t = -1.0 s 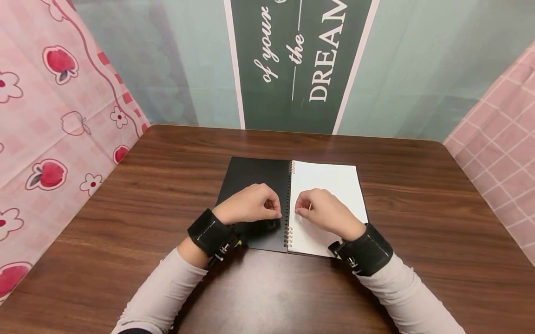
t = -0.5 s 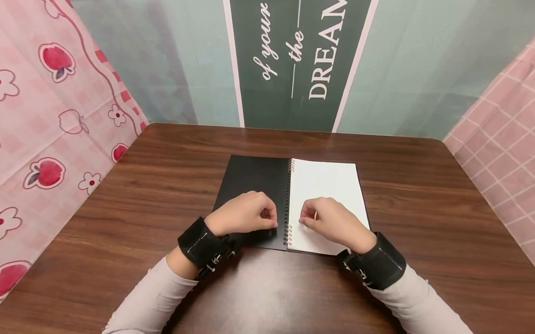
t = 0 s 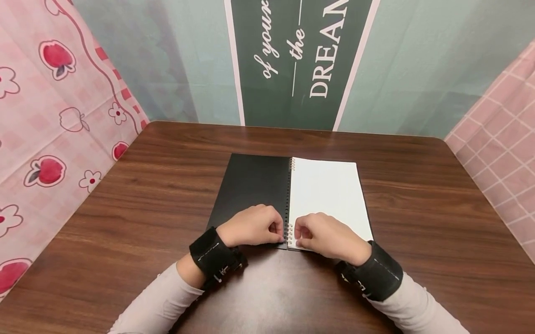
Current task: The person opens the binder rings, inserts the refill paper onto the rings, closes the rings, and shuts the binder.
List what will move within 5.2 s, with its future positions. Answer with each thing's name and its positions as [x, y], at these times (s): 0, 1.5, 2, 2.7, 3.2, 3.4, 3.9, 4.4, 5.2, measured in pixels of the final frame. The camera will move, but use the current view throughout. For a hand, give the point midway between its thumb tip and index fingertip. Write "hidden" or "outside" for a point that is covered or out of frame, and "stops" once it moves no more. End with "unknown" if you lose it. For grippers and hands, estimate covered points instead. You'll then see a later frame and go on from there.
left hand: [285, 244] [282, 237] [239, 226] [215, 221] [220, 224] [222, 226] [223, 227] [225, 226] [228, 231]
right hand: [307, 243] [305, 243] [311, 228] [335, 190] [348, 177] [351, 174] [350, 179] [347, 188] [346, 193]

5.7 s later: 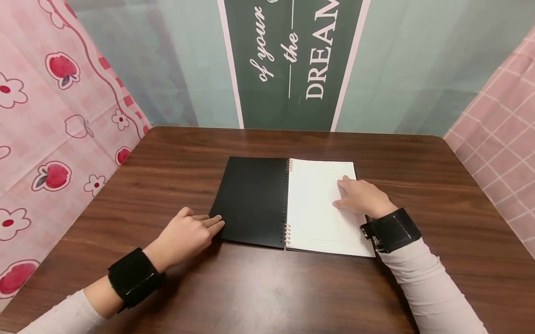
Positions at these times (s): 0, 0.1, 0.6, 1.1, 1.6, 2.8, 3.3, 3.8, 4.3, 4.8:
black ring binder notebook: [288, 202] [288, 202] [288, 202] [287, 200] [290, 198] [309, 199] [316, 197] [320, 196] [323, 195] [326, 194]
left hand: [221, 230] [217, 229] [213, 226] [213, 221] [228, 216] [284, 205] [307, 203] [324, 205] [344, 209] [365, 228]
right hand: [343, 193] [343, 193] [343, 193] [343, 193] [344, 192] [344, 192] [344, 193] [343, 193] [348, 188] [359, 184]

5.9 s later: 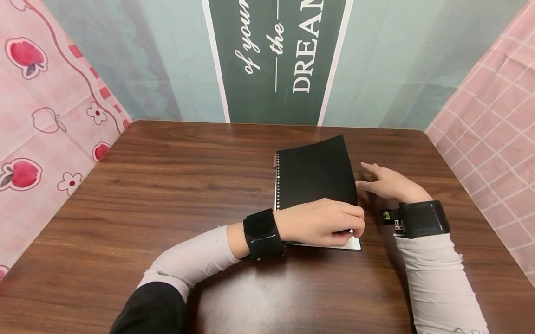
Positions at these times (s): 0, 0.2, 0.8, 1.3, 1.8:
left hand: [358, 238] [359, 240] [360, 246] [363, 248] unknown
right hand: [366, 173] [369, 173] [377, 174] [383, 176] unknown

